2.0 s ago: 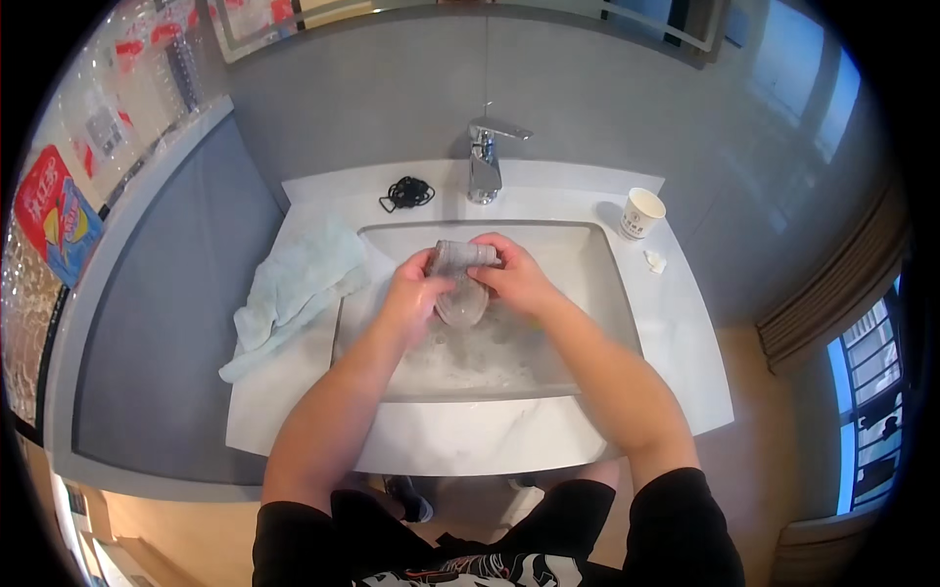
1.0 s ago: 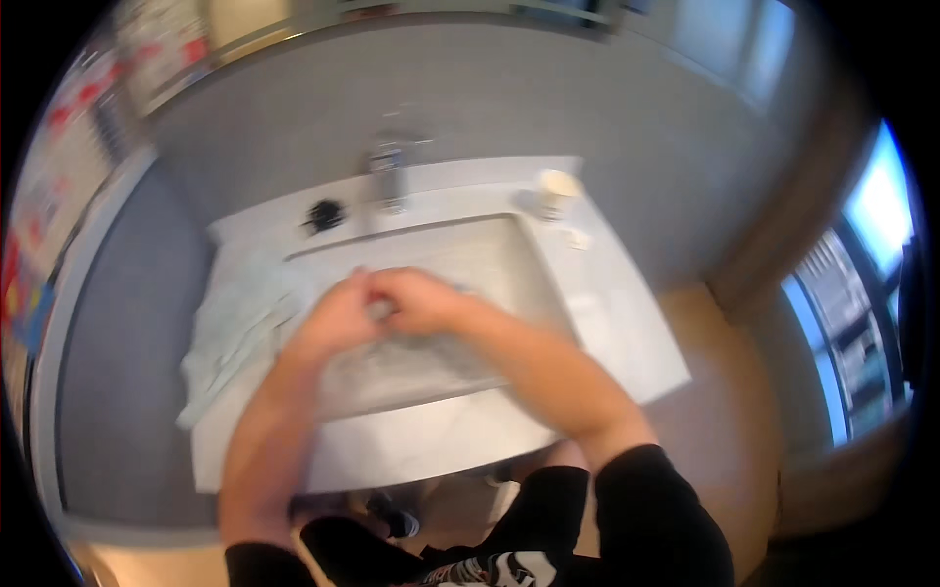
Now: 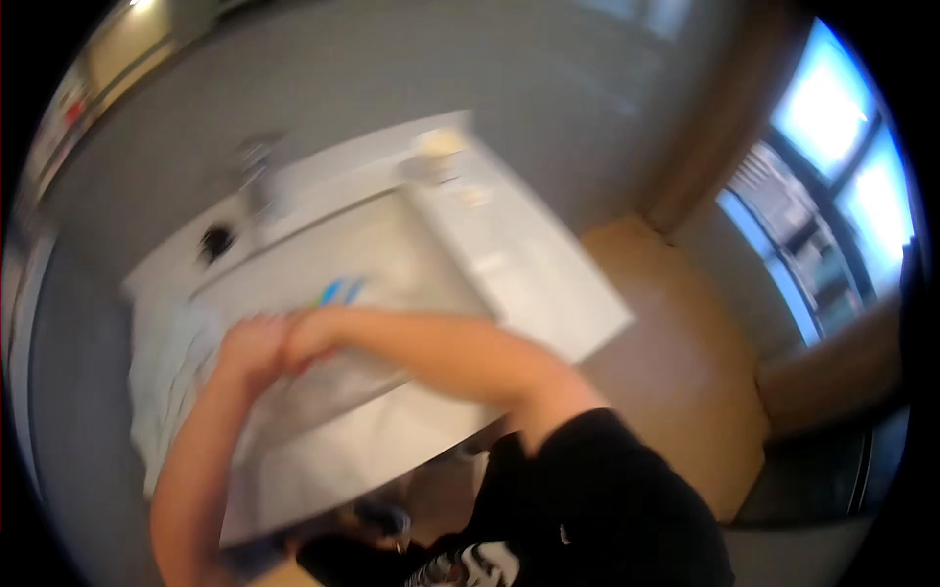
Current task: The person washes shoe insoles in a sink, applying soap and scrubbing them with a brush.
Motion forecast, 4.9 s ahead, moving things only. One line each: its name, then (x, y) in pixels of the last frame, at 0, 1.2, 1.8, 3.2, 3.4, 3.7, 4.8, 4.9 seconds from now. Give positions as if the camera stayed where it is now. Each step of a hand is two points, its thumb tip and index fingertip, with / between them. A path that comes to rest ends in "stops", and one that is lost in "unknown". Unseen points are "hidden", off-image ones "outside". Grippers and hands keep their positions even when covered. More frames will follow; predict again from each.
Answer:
brown and gray insole: hidden (271, 310) (295, 292) (293, 328) (306, 320) (299, 338) (270, 305) (274, 298)
left hand: (292, 359)/(281, 335) (301, 336)/(257, 293) (293, 354)/(287, 342) (297, 341)/(281, 337) (300, 337)/(292, 330) (309, 367)/(301, 357) (315, 348)/(294, 295) (306, 347)/(284, 297)
right hand: (297, 378)/(305, 370) (284, 335)/(265, 284) (303, 256)/(300, 251) (313, 346)/(308, 329) (333, 346)/(318, 328) (331, 325)/(319, 318) (271, 324)/(255, 278) (284, 320)/(267, 271)

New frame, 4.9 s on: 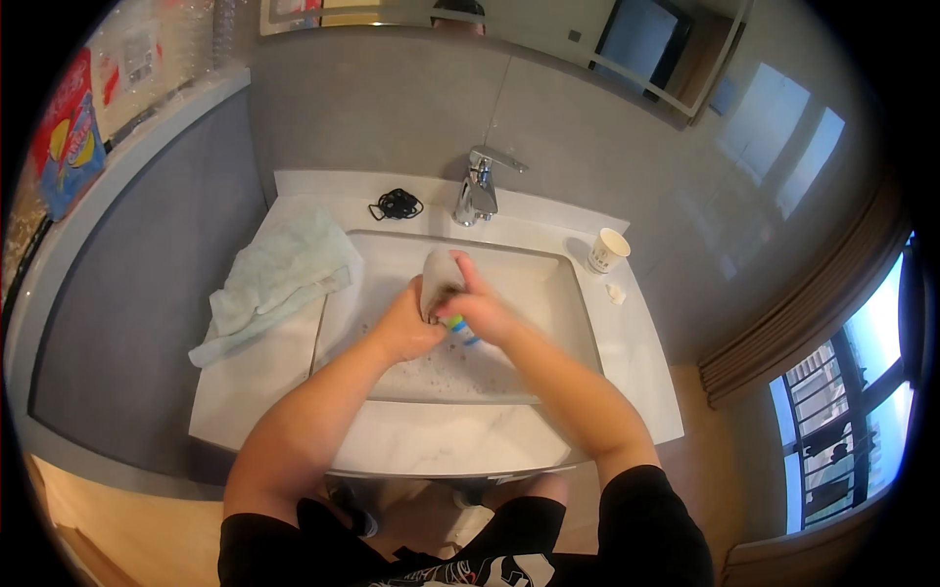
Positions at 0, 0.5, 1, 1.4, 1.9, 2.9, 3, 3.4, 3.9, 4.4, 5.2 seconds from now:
brown and gray insole: (439, 283) (444, 329) (427, 316) (424, 319) (418, 306) (457, 276) (462, 264) (468, 268) (474, 276) (538, 231) (538, 231)
left hand: (443, 335)/(444, 288) (423, 315)/(435, 304) (422, 325)/(422, 319) (428, 327)/(423, 322) (425, 331)/(426, 316) (397, 283)/(384, 261) (398, 278)/(391, 253) (417, 268)/(424, 261) (436, 296)/(427, 275) (413, 310)/(405, 290) (441, 373)/(419, 359)
right hand: (444, 304)/(441, 259) (435, 363)/(415, 365) (442, 324)/(441, 313) (436, 312)/(435, 302) (426, 303)/(427, 295) (470, 271)/(467, 254) (519, 252)/(489, 245) (543, 247)/(509, 236) (486, 276)/(477, 273) (526, 238)/(524, 243) (470, 346)/(457, 318)

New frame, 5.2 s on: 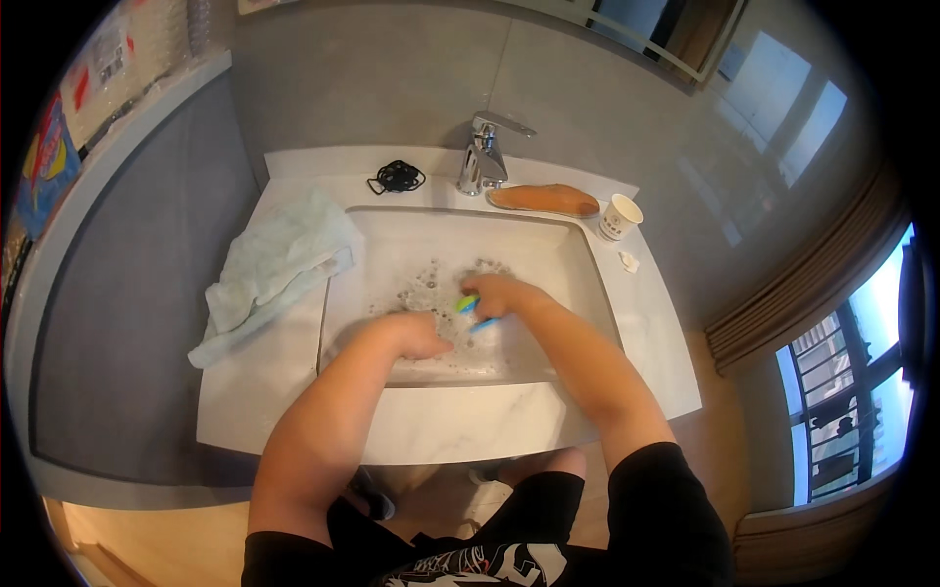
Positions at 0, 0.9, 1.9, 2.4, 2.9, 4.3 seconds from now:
brown and gray insole: hidden hidden (444, 261) (413, 259) (436, 263) (454, 332)
blue and green scrub brush: (479, 311) (481, 321) (491, 299) (493, 291) (438, 293) (438, 293)
left hand: (450, 351)/(425, 337) (450, 344)/(427, 341) (453, 273)/(450, 276) (405, 265)/(410, 249) (431, 250)/(435, 240) (436, 343)/(424, 327)
right hand: (477, 320)/(462, 291) (474, 325)/(479, 312) (478, 288)/(473, 274) (500, 286)/(507, 269) (466, 279)/(464, 249) (501, 318)/(507, 306)

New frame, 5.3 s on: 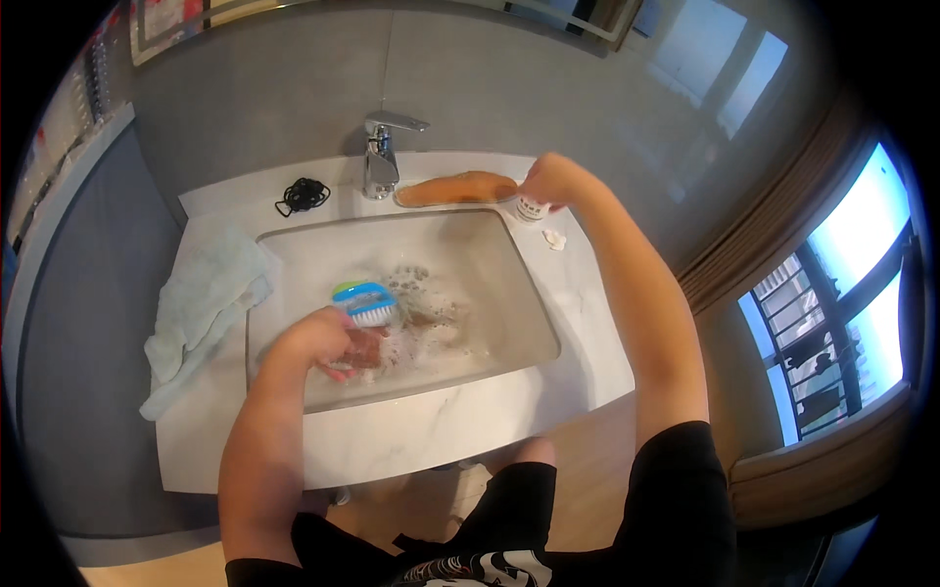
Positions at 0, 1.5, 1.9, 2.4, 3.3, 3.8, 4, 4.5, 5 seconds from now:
brown and gray insole: (364, 346) (373, 348) (368, 351) (372, 349) (369, 350) (369, 351) (371, 350) (369, 346) (265, 389)
left hand: (351, 352)/(360, 341) (346, 352)/(363, 341) (343, 355)/(360, 339) (345, 354)/(362, 342) (342, 354)/(360, 346) (346, 355)/(359, 349) (346, 355)/(359, 345) (344, 349)/(363, 338) (230, 409)/(245, 387)
right hand: (511, 200)/(526, 199) (503, 168)/(534, 177) (524, 132)/(539, 174) (512, 138)/(539, 178) (545, 175)/(546, 174) (544, 181)/(546, 180) (542, 176)/(545, 176) (542, 156)/(540, 161) (387, 279)/(374, 283)

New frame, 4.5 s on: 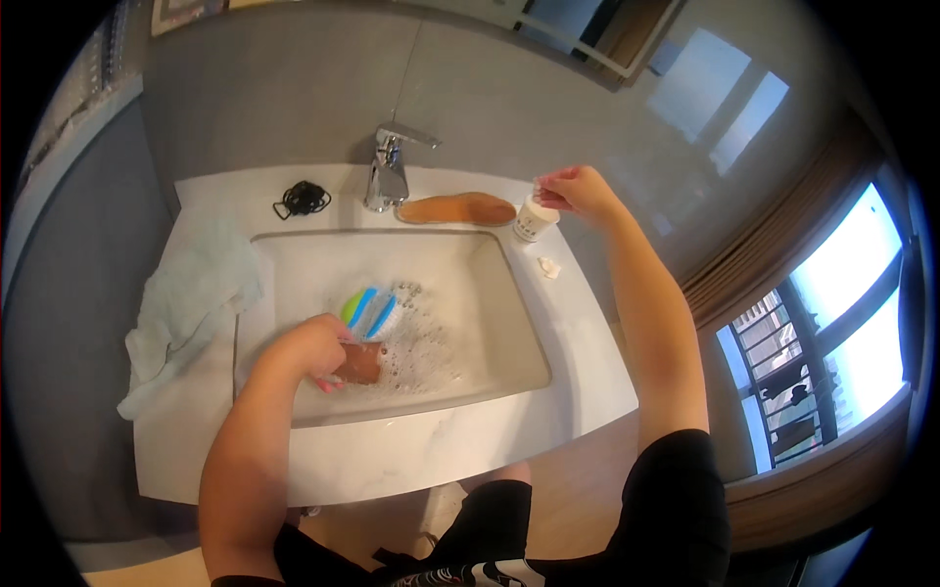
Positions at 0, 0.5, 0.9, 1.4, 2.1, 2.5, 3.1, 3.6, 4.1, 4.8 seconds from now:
brown and gray insole: (360, 361) (257, 400) (202, 445) (213, 440) (210, 439) (196, 450) (203, 448) (216, 437) stops
blue and green scrub brush: (370, 311) (370, 311) (370, 311) (370, 311) (370, 311) (370, 311) (370, 311) (369, 319) (375, 316) (369, 335)
left hand: (334, 362)/(354, 352) (219, 419)/(235, 395) (180, 463)/(171, 439) (184, 461)/(183, 446) (191, 471)/(180, 449) (169, 478)/(163, 457) (169, 474)/(162, 470) (163, 479)/(157, 473) (170, 474)/(164, 462) (172, 480)/(172, 459)
right hand: (546, 184)/(544, 188) (405, 299)/(389, 301) (229, 458)/(213, 445) (269, 459)/(244, 439) (240, 463)/(227, 442) (219, 469)/(202, 461) (270, 450)/(254, 426) (361, 325)/(365, 303) (382, 347)/(377, 313) (376, 334)/(358, 315)

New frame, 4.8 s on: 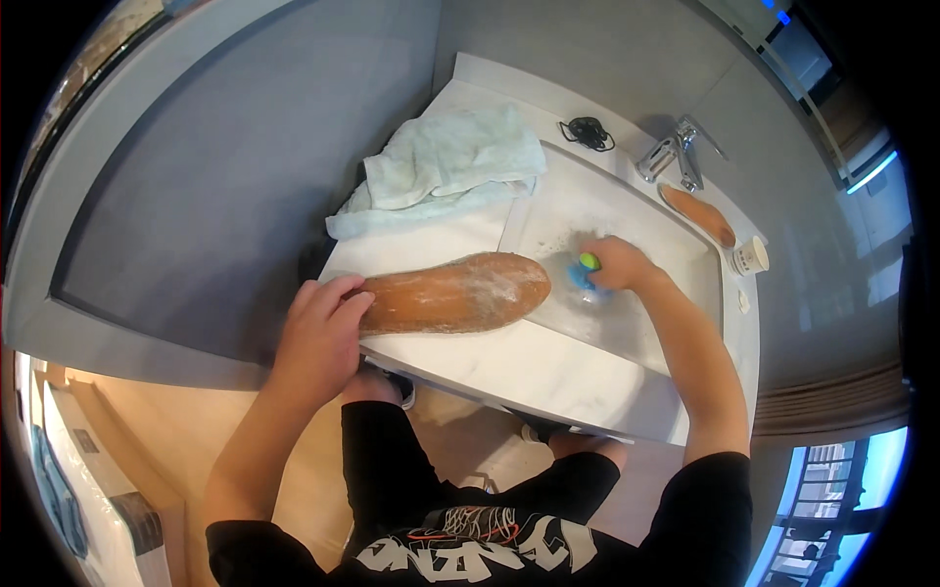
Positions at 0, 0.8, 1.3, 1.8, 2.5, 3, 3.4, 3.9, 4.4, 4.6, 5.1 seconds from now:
brown and gray insole: (441, 295) (411, 307) (424, 299) (431, 296) (420, 293) (411, 294) (404, 294) (429, 291) (420, 296) (408, 297) (429, 294)
blue and green scrub brush: (589, 276) (418, 285) (480, 294) (485, 289) (467, 267) (459, 294) (446, 305) (495, 298) (456, 295) (450, 299) (499, 293)
left hand: (351, 317)/(367, 296) (362, 312)/(369, 294) (373, 309)/(381, 294) (373, 306)/(381, 293) (355, 305)/(361, 288) (356, 304)/(366, 288) (357, 301)/(366, 288) (364, 300)/(373, 286) (367, 301)/(376, 289) (365, 303)/(374, 292) (375, 298)/(382, 289)
right hand: (596, 278)/(585, 254) (425, 257)/(451, 247) (455, 279)/(480, 268) (455, 272)/(480, 264) (449, 237)/(469, 231) (440, 274)/(462, 262) (431, 284)/(457, 271) (468, 279)/(490, 266) (433, 274)/(461, 259) (444, 285)/(472, 267) (486, 270)/(513, 260)

